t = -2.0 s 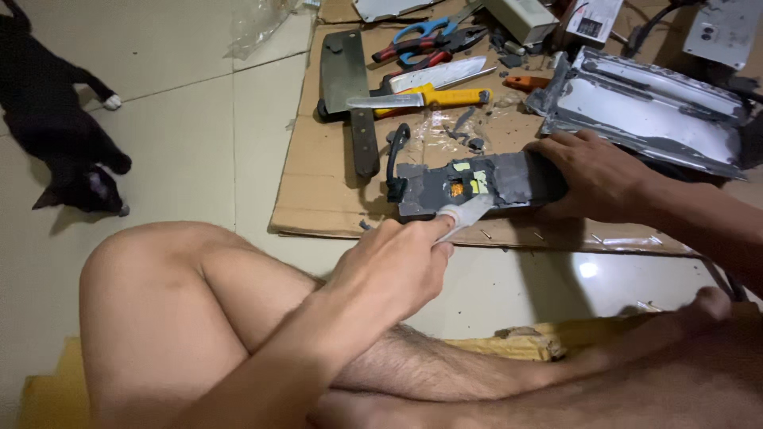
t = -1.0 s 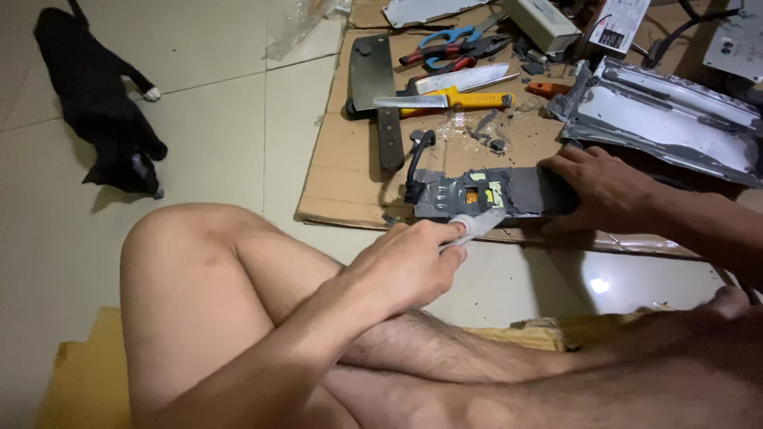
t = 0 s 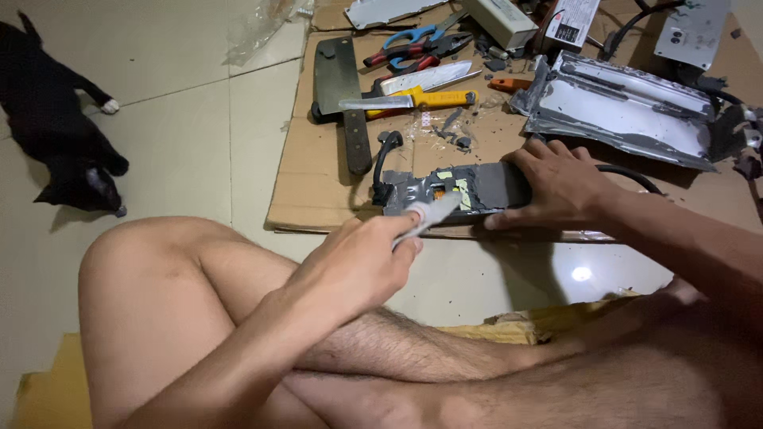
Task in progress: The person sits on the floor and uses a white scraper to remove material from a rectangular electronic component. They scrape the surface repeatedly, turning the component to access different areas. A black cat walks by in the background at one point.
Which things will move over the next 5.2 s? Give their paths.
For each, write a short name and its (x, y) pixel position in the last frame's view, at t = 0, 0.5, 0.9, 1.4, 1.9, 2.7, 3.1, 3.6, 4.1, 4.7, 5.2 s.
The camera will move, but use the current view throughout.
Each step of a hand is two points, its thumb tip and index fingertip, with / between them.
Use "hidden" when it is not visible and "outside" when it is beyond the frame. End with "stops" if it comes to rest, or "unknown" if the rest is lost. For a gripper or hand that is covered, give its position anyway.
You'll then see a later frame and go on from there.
white scraper knife: (424, 218) (436, 203) (447, 197) (455, 201) (408, 214) (330, 167) (369, 139) (344, 155) (417, 190) (434, 181) (439, 184)
dark gray rectangular electronic component with cables: (479, 192) (480, 191) (482, 192) (484, 190) (471, 202) (470, 213) (509, 181) (510, 180) (526, 172) (516, 186) (514, 184)
left hand: (409, 238)/(421, 230) (435, 221)/(437, 206) (448, 222)/(447, 208) (448, 225)/(459, 210) (383, 228)/(402, 215) (354, 201)/(320, 159) (417, 166)/(382, 164) (366, 204)/(343, 178) (404, 217)/(409, 201) (423, 207)/(441, 209) (422, 215)/(431, 193)
right hand: (491, 225)/(506, 162) (476, 226)/(507, 163) (478, 233)/(508, 169) (484, 228)/(508, 167) (496, 237)/(487, 164) (487, 247)/(498, 177) (518, 219)/(540, 146) (514, 218)/(539, 148) (503, 195)/(569, 172) (478, 201)/(525, 171) (475, 199)/(523, 171)

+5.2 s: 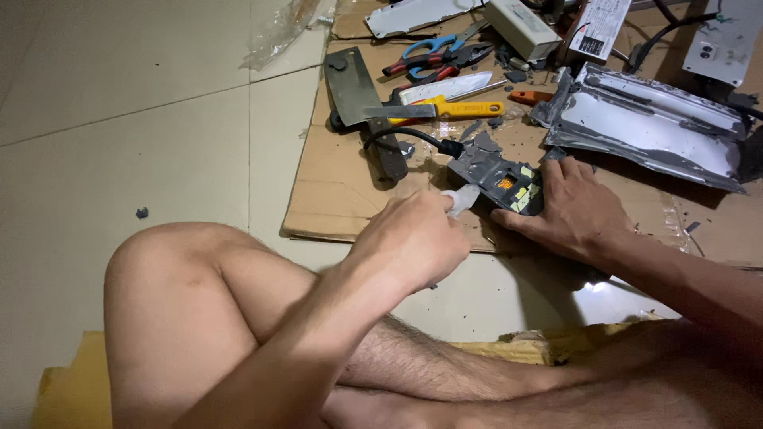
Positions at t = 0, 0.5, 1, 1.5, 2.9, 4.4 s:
white scraper knife: (459, 203) (465, 206) (462, 222) (465, 218) (465, 215) (464, 200)
left hand: (442, 234)/(450, 210) (452, 240)/(458, 214) (461, 247)/(453, 228) (467, 247)/(473, 250) (457, 242)/(460, 235) (461, 222)/(466, 220)

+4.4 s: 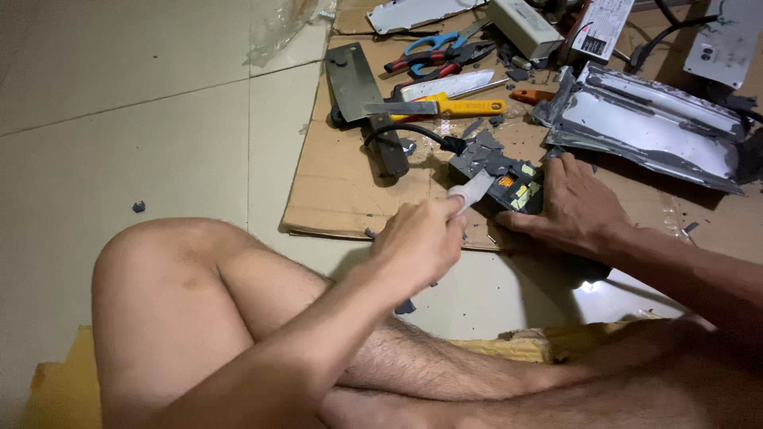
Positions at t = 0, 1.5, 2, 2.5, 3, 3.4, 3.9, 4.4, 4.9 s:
white scraper knife: (466, 195) (479, 186) (480, 195) (481, 194) (485, 183) (464, 225) (404, 235) stops
dark gray rectangular electronic component with cables: (534, 198) (537, 198) (539, 207) (537, 206) (540, 201) (545, 200) (543, 204) (545, 209) (540, 211)
left hand: (463, 217)/(467, 215) (469, 217)/(477, 209) (487, 224)/(484, 215) (483, 217)/(480, 219) (488, 228)/(491, 206) (473, 189)/(470, 191) (417, 211)/(410, 200) stops
right hand: (499, 220)/(545, 187) (500, 222)/(548, 182) (503, 221)/(532, 152) (530, 241)/(566, 197) (524, 230)/(562, 189) (523, 232)/(563, 193) (492, 135)/(493, 117) (449, 164)/(470, 151) (456, 142)/(459, 126)

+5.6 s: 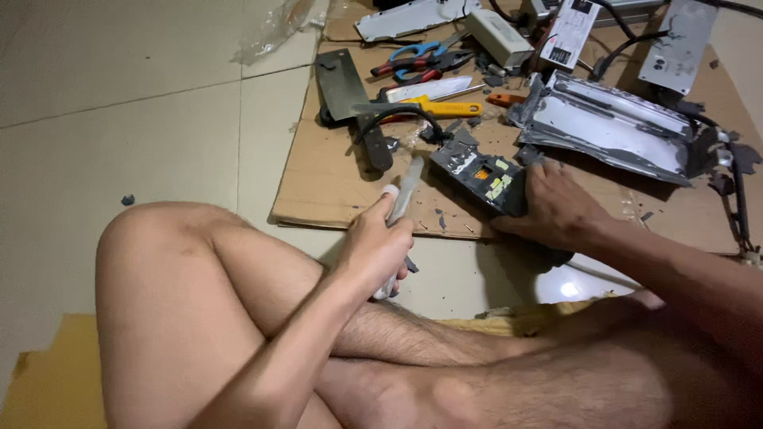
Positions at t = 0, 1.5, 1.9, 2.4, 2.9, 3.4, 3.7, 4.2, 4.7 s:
white scraper knife: (399, 209) (451, 200) (441, 155) (430, 179) (438, 167) (439, 165) (444, 160) (451, 165) (469, 149)
dark gray rectangular electronic component with cables: (507, 194) (532, 178) (539, 177) (525, 185) (537, 173) (542, 175) stops
left hand: (407, 220)/(392, 194) (449, 226)/(437, 212) (439, 186)/(426, 173) (416, 203)/(413, 189) (423, 188)/(422, 178) (425, 187)/(428, 174) (430, 187)/(437, 176) (441, 183)/(443, 180) (457, 159)/(456, 166)
right hand: (492, 228)/(531, 176) (533, 159)/(547, 155) (548, 171)/(567, 175) (521, 221)/(553, 176) (514, 182)/(563, 143) (517, 177)/(560, 153) (509, 193)/(556, 151) (508, 202)/(552, 159) (497, 207)/(556, 171)

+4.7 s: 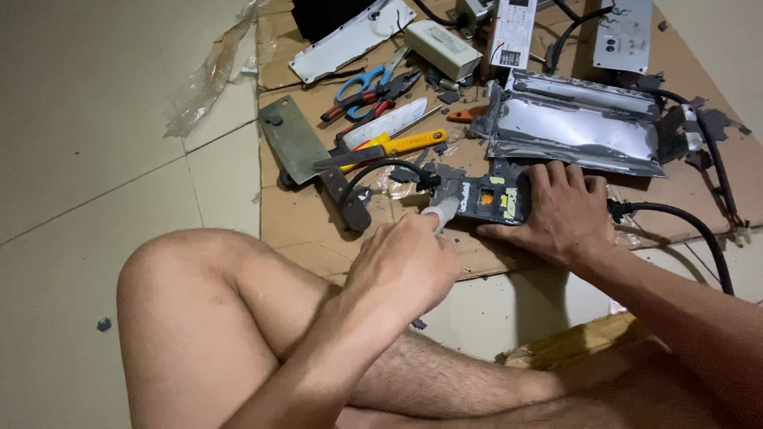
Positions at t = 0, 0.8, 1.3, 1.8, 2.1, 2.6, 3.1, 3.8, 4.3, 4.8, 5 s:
white scraper knife: (441, 214) (444, 218) (447, 234) (450, 230) (432, 253) (443, 229) (429, 226) (440, 214) (432, 203) (420, 214) (425, 219)
dark gray rectangular electronic component with cables: (520, 203) (513, 211) (510, 218) (510, 217) (521, 209) (520, 208) (476, 238) stops
left hand: (433, 239)/(432, 227) (448, 252)/(451, 255) (456, 276)/(457, 259) (460, 273)/(452, 254) (445, 298)/(437, 271) (452, 268)/(442, 237) (437, 264)/(428, 230) (446, 254)/(440, 233) (434, 244)/(432, 223) (422, 250)/(417, 231) (425, 256)/(424, 237)
right hand: (480, 233)/(528, 180) (468, 224)/(534, 193) (470, 230)/(530, 204) (470, 230)/(533, 201) (474, 208)/(546, 211) (493, 230)/(534, 190) (439, 236)/(515, 188) (442, 261)/(496, 206) (441, 267)/(499, 201) (438, 267)/(486, 197) (441, 268)/(488, 197)

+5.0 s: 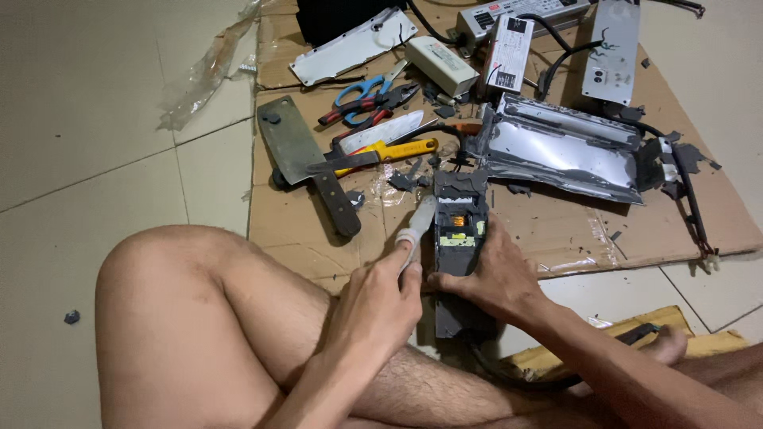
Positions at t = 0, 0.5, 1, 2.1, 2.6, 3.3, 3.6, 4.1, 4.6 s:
white scraper knife: (416, 230) (405, 216) (424, 231) (423, 223) (421, 222) (426, 217) (418, 233) (412, 233) (423, 203)
left hand: (415, 266)/(413, 248) (402, 252)/(397, 225) (425, 274)/(421, 248) (424, 244)/(419, 238) (424, 256)/(422, 240) (422, 250)/(422, 237) (419, 220)/(423, 216) (416, 209)/(426, 213) (425, 248)/(423, 231)

